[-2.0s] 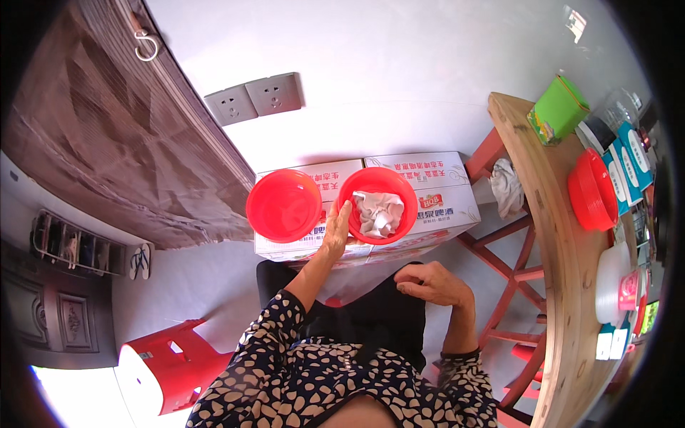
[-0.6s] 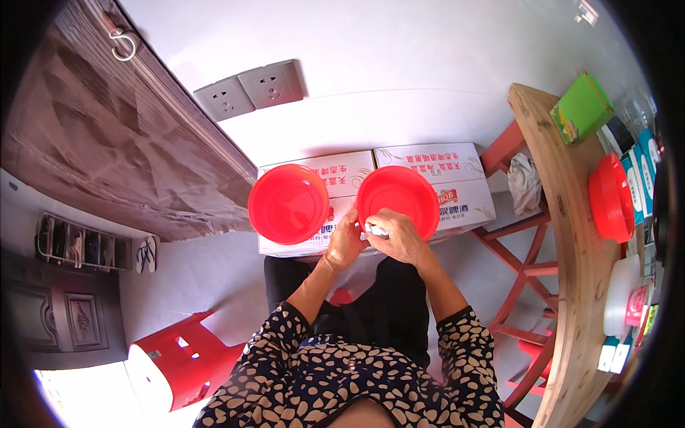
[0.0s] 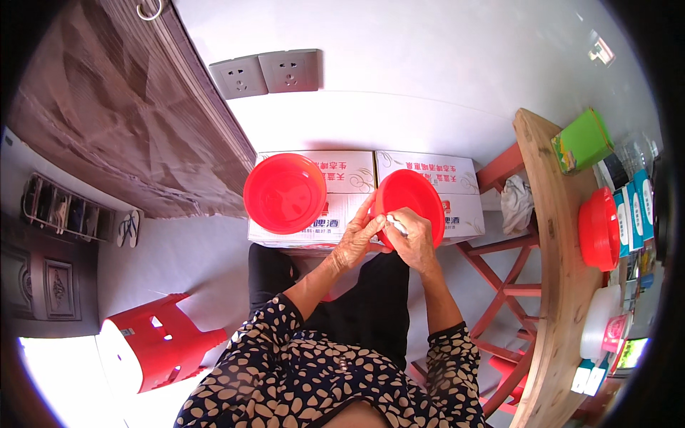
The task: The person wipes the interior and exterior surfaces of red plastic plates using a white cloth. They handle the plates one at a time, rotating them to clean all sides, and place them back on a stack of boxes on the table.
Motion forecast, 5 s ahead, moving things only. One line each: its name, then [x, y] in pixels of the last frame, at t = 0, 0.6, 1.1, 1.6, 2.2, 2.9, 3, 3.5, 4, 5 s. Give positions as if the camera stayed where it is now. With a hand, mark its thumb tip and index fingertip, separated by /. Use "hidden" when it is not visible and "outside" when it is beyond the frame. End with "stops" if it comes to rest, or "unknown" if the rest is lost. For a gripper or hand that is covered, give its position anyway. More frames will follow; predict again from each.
white cloth: [397, 225] [415, 222] [443, 243] [350, 281] [346, 232] [341, 217] [322, 241] [340, 214] [346, 240] [316, 256]
red plastic bowl: [410, 210] [419, 200] [433, 193] [378, 233] [352, 246] [353, 235] [343, 235] [344, 237] [335, 232] [335, 218]
red plastic bowl: hidden [391, 199] [424, 184] stops
left hand: [383, 216]/[376, 193] [393, 211]/[384, 188] [394, 194]/[378, 176] [339, 239]/[336, 217] [300, 249]/[316, 234] [298, 243]/[316, 227] [292, 244]/[314, 230] [291, 242]/[305, 226] [287, 240]/[292, 222] [313, 264]/[318, 242]
right hand: [388, 224]/[390, 218] [413, 217]/[416, 208] [441, 229]/[449, 219] [358, 272]/[356, 249] [325, 261]/[323, 240] [323, 254]/[318, 234] [321, 269]/[314, 257] [342, 239]/[334, 221] [354, 245]/[357, 228] [321, 275]/[318, 259]

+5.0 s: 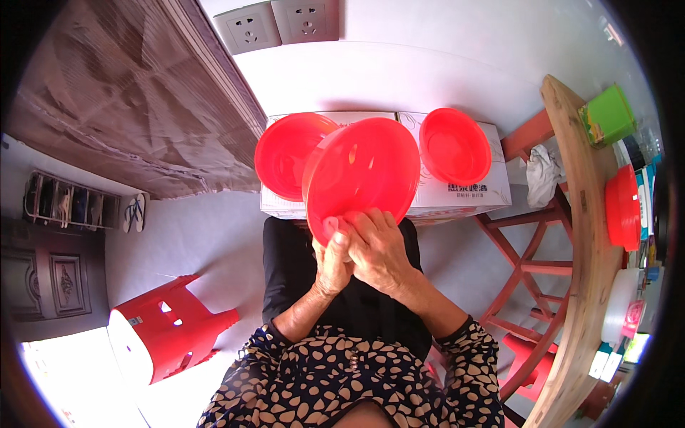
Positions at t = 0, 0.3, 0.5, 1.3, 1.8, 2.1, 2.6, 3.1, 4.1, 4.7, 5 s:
white cloth: [340, 226] [367, 219] [386, 200] [390, 211] [347, 237] [383, 234] [363, 258] [387, 216] [373, 184] [342, 200] [364, 188]
red plastic bowl: [362, 182] [360, 193] [362, 188] [368, 196] [370, 198] [368, 207] [370, 212] [376, 220] stops
left hand: [339, 234]/[342, 210] [324, 224]/[328, 198] [334, 221]/[333, 194] [333, 218]/[324, 190] [330, 219]/[332, 197] [324, 218]/[328, 197] [330, 221]/[328, 197] [336, 218]/[333, 191] [321, 221]/[333, 198] [310, 219]/[336, 205] [316, 221]/[338, 200]
right hand: [347, 247]/[344, 229] [376, 238]/[372, 213] [392, 199]/[392, 180] [388, 208]/[394, 200] [349, 257]/[344, 236] [388, 238]/[383, 227] [375, 255]/[370, 243] [392, 213]/[387, 197] [374, 190]/[384, 179] [339, 217]/[337, 207] [358, 194]/[369, 174]

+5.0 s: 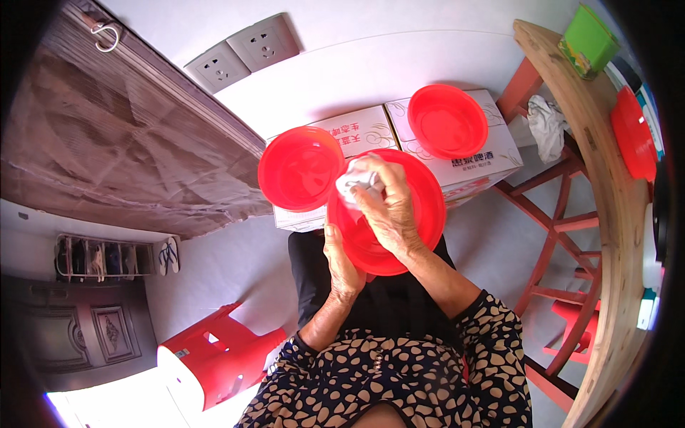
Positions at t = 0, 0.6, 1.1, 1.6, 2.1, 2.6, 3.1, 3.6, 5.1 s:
white cloth: [358, 184] [355, 174] [339, 213] [363, 186] [366, 158] [338, 163] [397, 166] [354, 181] [344, 242]
red plastic bowl: [385, 212] [380, 208] [381, 225] [383, 221] [374, 214] [374, 214] [365, 211] [376, 217] [368, 217]
left hand: [322, 226]/[342, 202] [319, 227]/[333, 200] [322, 219]/[338, 200] [333, 223]/[338, 196] [336, 228]/[325, 194] [327, 224]/[325, 195] [325, 225]/[320, 195] [328, 228]/[332, 200] [312, 226]/[322, 205]
right hand: [354, 191]/[358, 169] [348, 187]/[345, 175] [347, 230]/[340, 223] [365, 193]/[368, 165] [365, 171]/[367, 163] [348, 185]/[338, 174] [398, 197]/[397, 187] [361, 205]/[352, 191] [359, 262]/[347, 257]

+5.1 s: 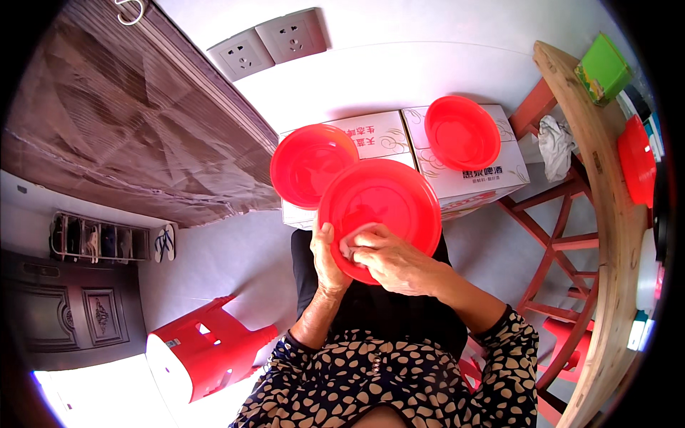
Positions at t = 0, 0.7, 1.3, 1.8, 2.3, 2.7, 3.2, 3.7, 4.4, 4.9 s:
white cloth: [353, 244] [338, 246] [427, 243] [451, 204] [401, 177] [382, 213] [396, 186] [368, 229] [372, 220] [402, 184]
red plastic bowl: [379, 220] [378, 215] [411, 217] [401, 211] [395, 214] [386, 220] [394, 216] [386, 203] [373, 210] [376, 217]
left hand: [323, 226]/[333, 205] [306, 227]/[330, 210] [380, 252]/[354, 207] [413, 247]/[406, 224] [411, 252]/[402, 223] [407, 248]/[396, 220] [403, 257]/[403, 236] [390, 257]/[389, 241] [345, 217]/[360, 205] [343, 226]/[363, 207]
right hand: [367, 265]/[355, 259] [346, 249]/[338, 238] [429, 271]/[433, 267] [435, 214]/[451, 187] [402, 179]/[405, 171] [384, 228]/[384, 220] [392, 190]/[391, 181] [365, 252]/[365, 245] [373, 231]/[375, 218] [402, 189]/[401, 164]

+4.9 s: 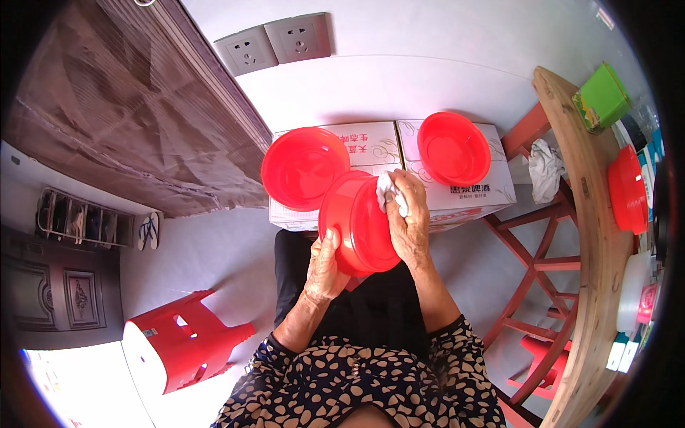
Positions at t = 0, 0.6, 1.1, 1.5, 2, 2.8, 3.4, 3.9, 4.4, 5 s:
white cloth: [390, 194] [341, 245] [362, 247] [400, 206] [349, 253] [334, 256] [402, 213] [399, 214] [344, 242] [417, 205]
red plastic bowl: [362, 224] [374, 226] [375, 246] [380, 253] [383, 242] [373, 235] [359, 246] [353, 233] [360, 235] [366, 240]
left hand: [328, 229]/[349, 213] [339, 253]/[357, 233] [362, 254]/[374, 246] [367, 275]/[376, 262] [379, 279]/[373, 262] [366, 281]/[359, 259] [348, 285]/[344, 251] [335, 261]/[334, 229] [334, 266]/[336, 236] [361, 269]/[356, 242]
right hand: [390, 198]/[390, 174] [345, 262]/[339, 245] [364, 250]/[364, 241] [395, 215]/[399, 210] [347, 264]/[357, 254] [346, 265]/[338, 249] [410, 207]/[397, 198] [397, 226]/[402, 197] [337, 283]/[332, 245] [434, 192]/[422, 184]

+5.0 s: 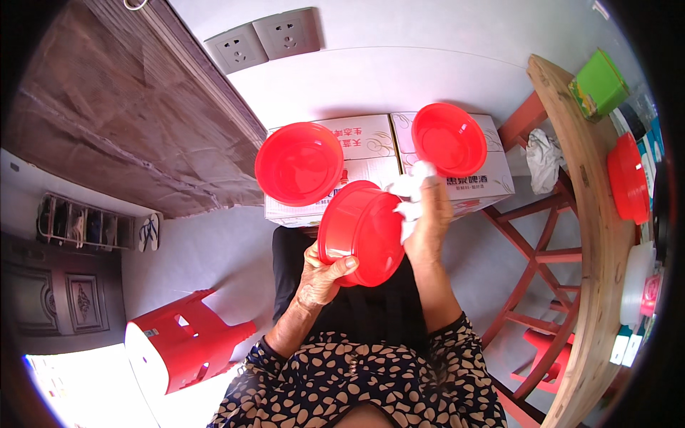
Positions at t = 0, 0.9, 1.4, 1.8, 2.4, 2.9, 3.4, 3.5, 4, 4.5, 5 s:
white cloth: [411, 197] [365, 224] [356, 243] [396, 210] [360, 234] [397, 187] [377, 191] [385, 188] [380, 244] [364, 206] [353, 220]
red plastic bowl: [361, 233] [359, 245] [358, 247] [370, 250] [358, 248] [364, 244] [357, 244] [357, 244] [335, 211] [346, 227] [354, 234]
left hand: [356, 263]/[351, 236] [373, 280]/[371, 260] [372, 282]/[370, 264] [374, 299]/[373, 275] [378, 295]/[374, 268] [370, 298]/[362, 267] [355, 298]/[344, 245] [348, 296]/[334, 236] [316, 255]/[312, 211] [335, 260]/[332, 218] [340, 268]/[337, 223]
right hand: [428, 183]/[416, 175] [364, 233]/[364, 217] [357, 251]/[354, 237] [392, 223]/[385, 206] [359, 244]/[359, 230] [387, 186]/[388, 190] [372, 205]/[370, 185] [384, 196]/[378, 185] [372, 256]/[384, 223] [362, 231]/[366, 191] [361, 232]/[353, 200]

